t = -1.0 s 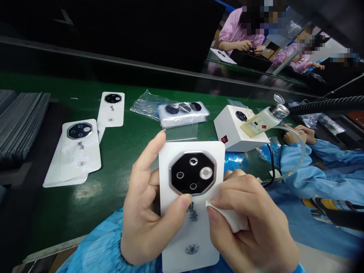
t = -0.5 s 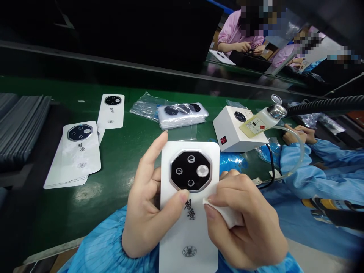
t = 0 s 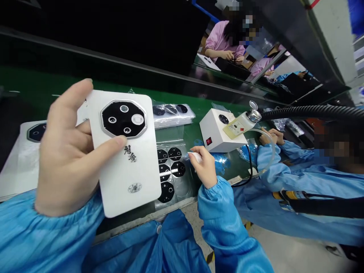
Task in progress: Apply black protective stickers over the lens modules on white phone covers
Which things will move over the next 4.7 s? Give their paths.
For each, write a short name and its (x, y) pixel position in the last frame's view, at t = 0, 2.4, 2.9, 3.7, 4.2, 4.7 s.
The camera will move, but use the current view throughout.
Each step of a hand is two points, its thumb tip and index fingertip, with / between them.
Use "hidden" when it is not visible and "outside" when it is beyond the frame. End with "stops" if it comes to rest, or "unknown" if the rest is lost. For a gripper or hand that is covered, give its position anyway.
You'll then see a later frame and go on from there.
white phone back cover: (126, 152) (137, 188) (143, 190) (135, 172) (155, 184) (148, 173)
small white wiping cloth: (196, 157) hidden hidden (192, 156) (186, 169) (169, 171)
left hand: (130, 137)/(91, 88) (139, 176)/(105, 129) (138, 181)/(132, 150) (132, 160)/(112, 119) (154, 175)/(142, 131) (156, 174)/(145, 134)

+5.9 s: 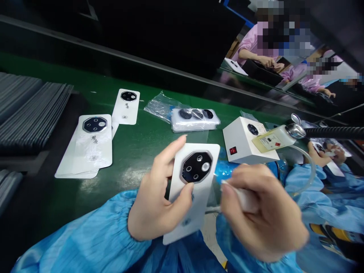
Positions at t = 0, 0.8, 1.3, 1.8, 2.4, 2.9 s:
white phone back cover: (191, 193) (189, 201) (190, 185) (190, 177) (193, 169) (188, 203)
small white wiping cloth: (245, 199) (228, 199) (217, 198) (210, 190) (206, 188) (238, 218)
left hand: (187, 182)/(182, 136) (187, 193)/(174, 136) (191, 187)/(177, 142) (193, 187)/(190, 154) (190, 182)/(194, 153) (189, 192)/(177, 135)
right hand: (222, 183)/(225, 186) (213, 183)/(211, 185) (202, 184)/(198, 187) (198, 176)/(192, 181) (196, 175)/(190, 180) (217, 204)/(217, 211)

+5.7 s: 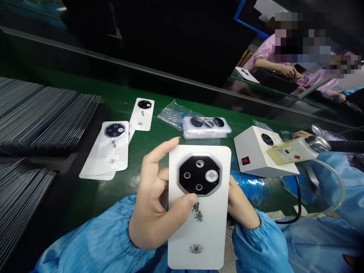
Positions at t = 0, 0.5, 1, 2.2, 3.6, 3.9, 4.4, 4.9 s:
black protective lens sticker: hidden hidden (236, 182) (204, 180) stops

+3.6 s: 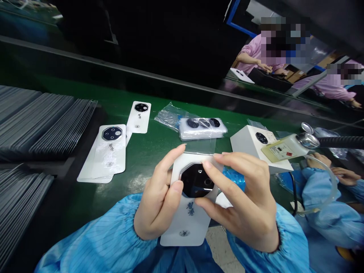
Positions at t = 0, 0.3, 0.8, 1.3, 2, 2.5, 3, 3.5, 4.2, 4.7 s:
left hand: (178, 177)/(180, 146) (178, 176)/(179, 145) (179, 179)/(179, 144) (180, 179)/(179, 144) (178, 180)/(178, 146) (180, 183)/(180, 144) (181, 179)/(179, 145) (184, 178)/(180, 144) (193, 189)/(179, 142) (194, 187)/(178, 140)

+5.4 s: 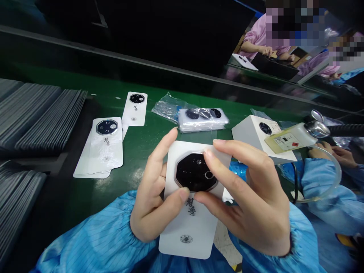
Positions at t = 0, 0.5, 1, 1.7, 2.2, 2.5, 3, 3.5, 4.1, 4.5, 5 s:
right hand: (199, 191)/(204, 157) (198, 193)/(204, 155) (289, 178)/(278, 149) unknown

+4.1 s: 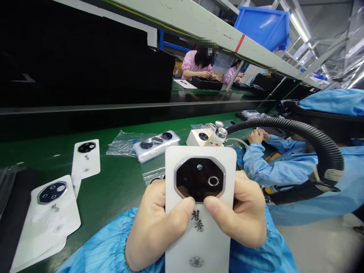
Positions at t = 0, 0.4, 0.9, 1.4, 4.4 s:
white phone back cover: (198, 212) (201, 214) (200, 212) (202, 211) (355, 57)
black protective lens sticker: (200, 180) (201, 183) (201, 179) (203, 181) (340, 46)
left hand: (200, 196)/(211, 201) (205, 201)/(214, 207) (200, 194)/(214, 198) (201, 196)/(215, 201) (344, 20)/(304, 66)
right hand: (204, 198)/(221, 217) (206, 201)/(222, 220) (206, 197)/(219, 216) (207, 197)/(216, 214) outside/(311, 78)

